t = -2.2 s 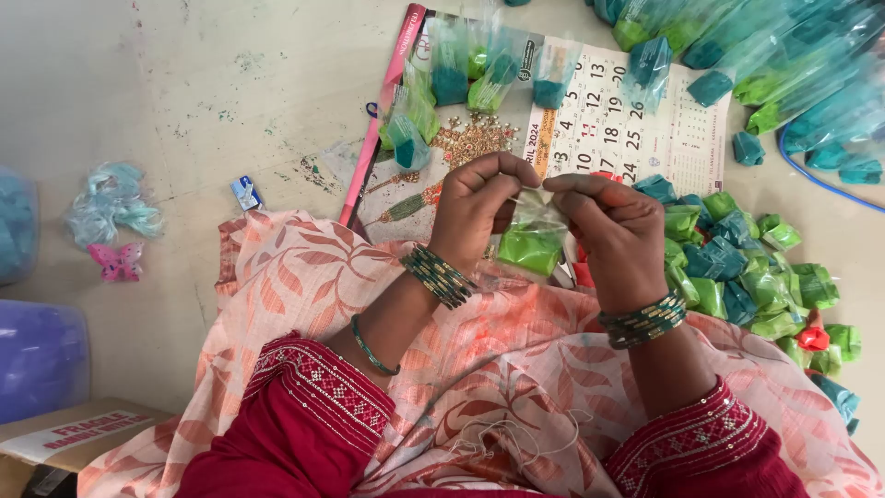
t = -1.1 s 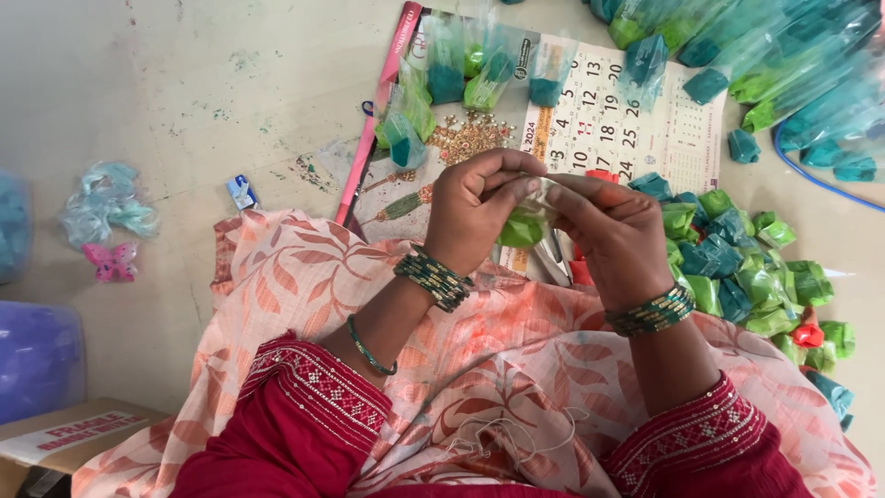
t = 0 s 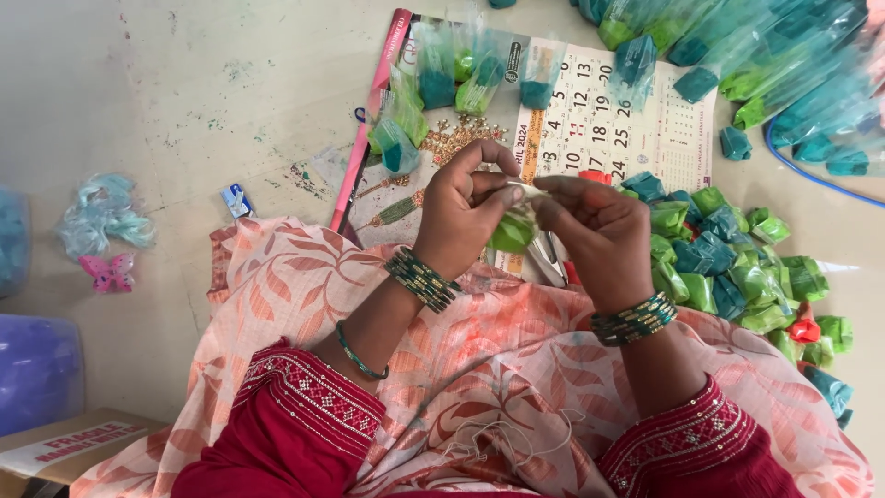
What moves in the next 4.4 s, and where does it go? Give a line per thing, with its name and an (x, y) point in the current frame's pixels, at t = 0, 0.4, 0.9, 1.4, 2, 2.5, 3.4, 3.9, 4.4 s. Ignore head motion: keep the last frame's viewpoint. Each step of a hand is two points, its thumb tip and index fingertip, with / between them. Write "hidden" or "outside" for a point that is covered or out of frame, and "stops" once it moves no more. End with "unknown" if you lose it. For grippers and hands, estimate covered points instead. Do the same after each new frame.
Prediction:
clear plastic packet of light green powder: (512, 231) (515, 234) (511, 232) (509, 233) (515, 226) (508, 226) (518, 223) (527, 204) (533, 217)
left hand: (517, 192)/(512, 170) (522, 191)/(523, 167) (518, 191)/(529, 192) (515, 192)/(521, 197) (526, 189)/(523, 196) (506, 189)/(517, 195) (519, 187)/(523, 186) (504, 179)/(513, 164) (514, 194)/(530, 183)
right hand: (545, 206)/(541, 183) (544, 202)/(543, 194) (552, 198)/(549, 185) (549, 216)/(534, 196) (543, 201)/(542, 190) (544, 201)/(540, 186) (542, 201)/(539, 191) (561, 197)/(560, 194) (563, 195)/(560, 192)

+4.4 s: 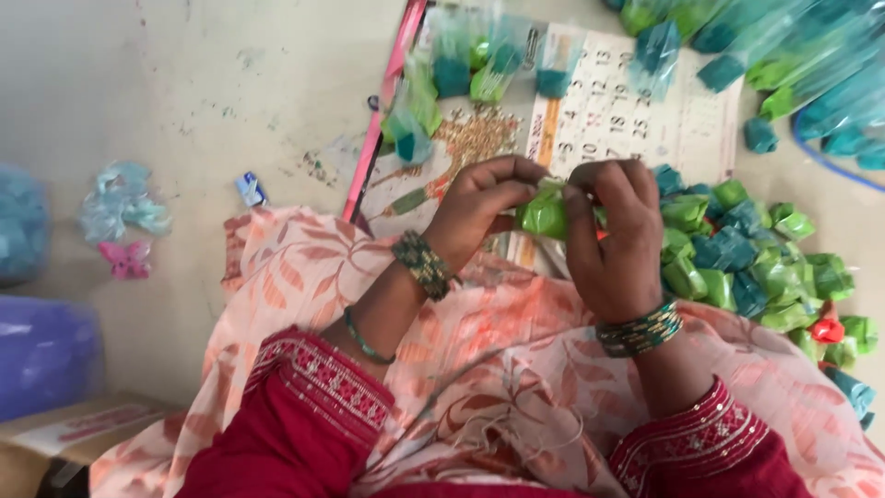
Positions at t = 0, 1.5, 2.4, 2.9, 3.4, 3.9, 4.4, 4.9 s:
clear plastic packet of light green powder: (545, 212) (524, 219) (505, 212) (521, 184) (499, 180) (490, 180) (493, 176) (511, 189)
silver metal stapler: (556, 259) (556, 259) (556, 259) (556, 259) (556, 259) (561, 246) (565, 235) (544, 240)
left hand: (525, 189)/(542, 177) (519, 193)/(517, 188) (526, 222)/(514, 210) (532, 181)/(541, 169) (511, 168)/(518, 163) (496, 164)/(506, 156) (507, 165)/(518, 162) (530, 192)/(537, 189)
right hand: (576, 190)/(574, 186) (550, 223)/(535, 199) (535, 234)/(533, 220) (546, 200)/(551, 192) (544, 199)/(539, 192) (530, 240)/(552, 228) (567, 229)/(550, 208) (531, 253)/(523, 225)

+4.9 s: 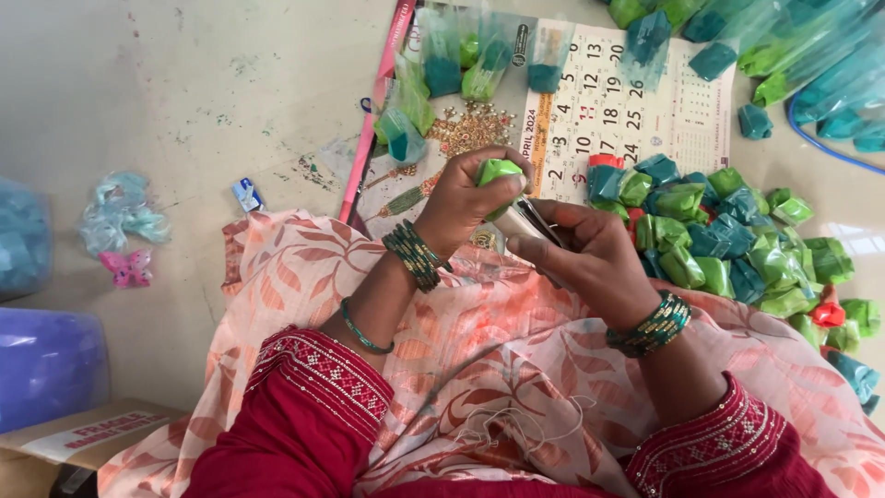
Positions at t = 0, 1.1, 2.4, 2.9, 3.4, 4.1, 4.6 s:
clear plastic packet of light green powder: (501, 180) (515, 182) (489, 193) (738, 218) hidden hidden hidden
silver metal stapler: (530, 228) (560, 224) (535, 254) stops
clear plastic packet of teal powder: (398, 142) (398, 142) (398, 142) (398, 142) (398, 142) (521, 187) (547, 180)
left hand: (520, 182)/(527, 179) (529, 213)/(537, 191) (476, 169)/(476, 170) (507, 176)/(496, 189) (484, 199)/(485, 198) (501, 176)/(527, 174) (509, 183)/(526, 164)
right hand: (522, 243)/(514, 215) (534, 230)/(533, 209) (510, 211)/(516, 207) (754, 220)/(778, 221) (419, 170)/(397, 135) (587, 184)/(582, 177) (613, 144)/(627, 133)

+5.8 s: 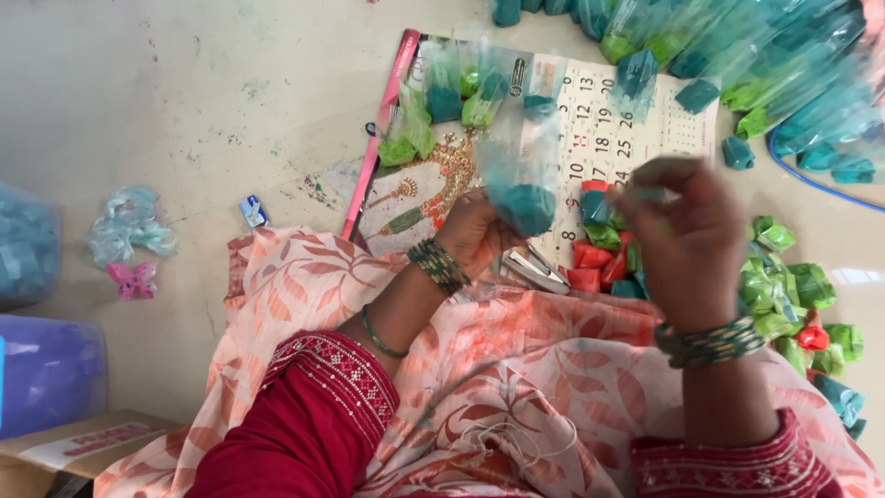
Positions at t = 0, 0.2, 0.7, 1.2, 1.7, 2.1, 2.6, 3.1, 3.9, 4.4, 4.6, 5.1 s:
clear plastic packet of teal powder: (526, 202) (521, 194) (513, 187) (505, 185) (543, 187) (563, 180) (557, 197) (544, 229) (540, 230) (541, 237) (550, 241) (540, 241)
left hand: (514, 204)/(522, 196) (510, 195)/(516, 190) (509, 193)/(513, 190) (515, 192)/(512, 190) (516, 196)/(507, 189) (529, 205)/(536, 183) (543, 212)/(534, 194) (542, 207)/(540, 193) (542, 210)/(537, 203) (540, 211)/(535, 205) (548, 220)/(544, 213) (542, 209)/(536, 194)
right hand: (618, 201)/(639, 177) (530, 247)/(550, 216) (525, 232)/(546, 210) (518, 229)/(532, 206) (545, 218)/(552, 211) (572, 207)/(581, 206) (569, 213)/(580, 211) (570, 211)/(578, 206) (571, 212)/(583, 208) (575, 212)/(582, 202) (587, 202)/(592, 196) (576, 209)/(585, 201)

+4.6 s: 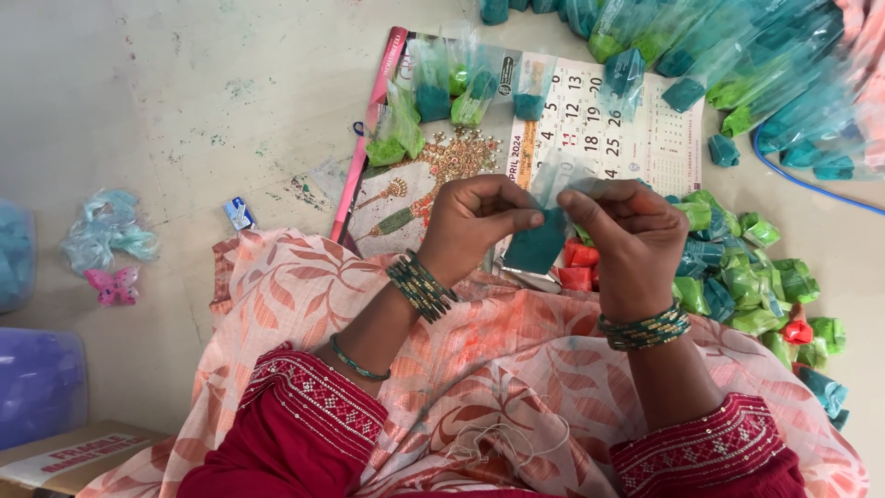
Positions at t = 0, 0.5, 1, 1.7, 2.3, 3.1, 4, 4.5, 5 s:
clear plastic packet of teal powder: (536, 241) (527, 242) (516, 251) (506, 250) (512, 251) (521, 241) (526, 231) (541, 204) (539, 206)
left hand: (535, 220)/(531, 212) (529, 208)/(523, 193) (527, 207)/(530, 197) (510, 201)/(522, 199) (527, 198)/(530, 183) (526, 204)/(527, 185) (487, 172)/(494, 164) (469, 172)/(475, 157) (477, 178)/(484, 165)
right hand: (573, 200)/(578, 195) (563, 208)/(572, 200) (554, 210)/(554, 192) (550, 210)/(551, 192) (549, 211)/(545, 198) (566, 209)/(549, 200) (552, 193)/(551, 183) (556, 192)/(557, 188) (558, 199)/(561, 199)

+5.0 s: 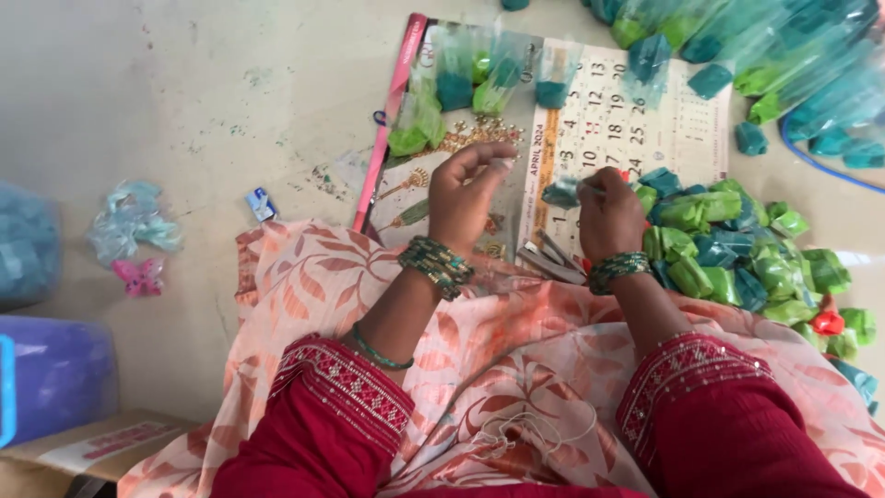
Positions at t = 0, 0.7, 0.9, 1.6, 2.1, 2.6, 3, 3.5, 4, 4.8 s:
clear plastic packet of teal powder: (561, 194) (565, 193) (563, 214) (566, 194) (561, 191) (551, 204) (552, 196) (549, 203) (540, 202) (548, 189)
left hand: (504, 166)/(511, 152) (506, 170)/(513, 158) (507, 172)/(512, 161) (504, 176)/(510, 164) (504, 177)/(513, 166) (508, 178)/(515, 166) (509, 180)/(516, 170) (513, 180)/(519, 171) (511, 185)/(519, 176) (512, 188)/(521, 181)
right hand: (582, 187)/(584, 187) (579, 196)/(583, 197) (578, 194)/(582, 199) (589, 181)/(589, 191) (581, 183)/(583, 190) (572, 184)/(573, 191) (571, 186)/(569, 191) (570, 190)/(569, 199) (557, 197)/(558, 199) (569, 184)/(570, 192)

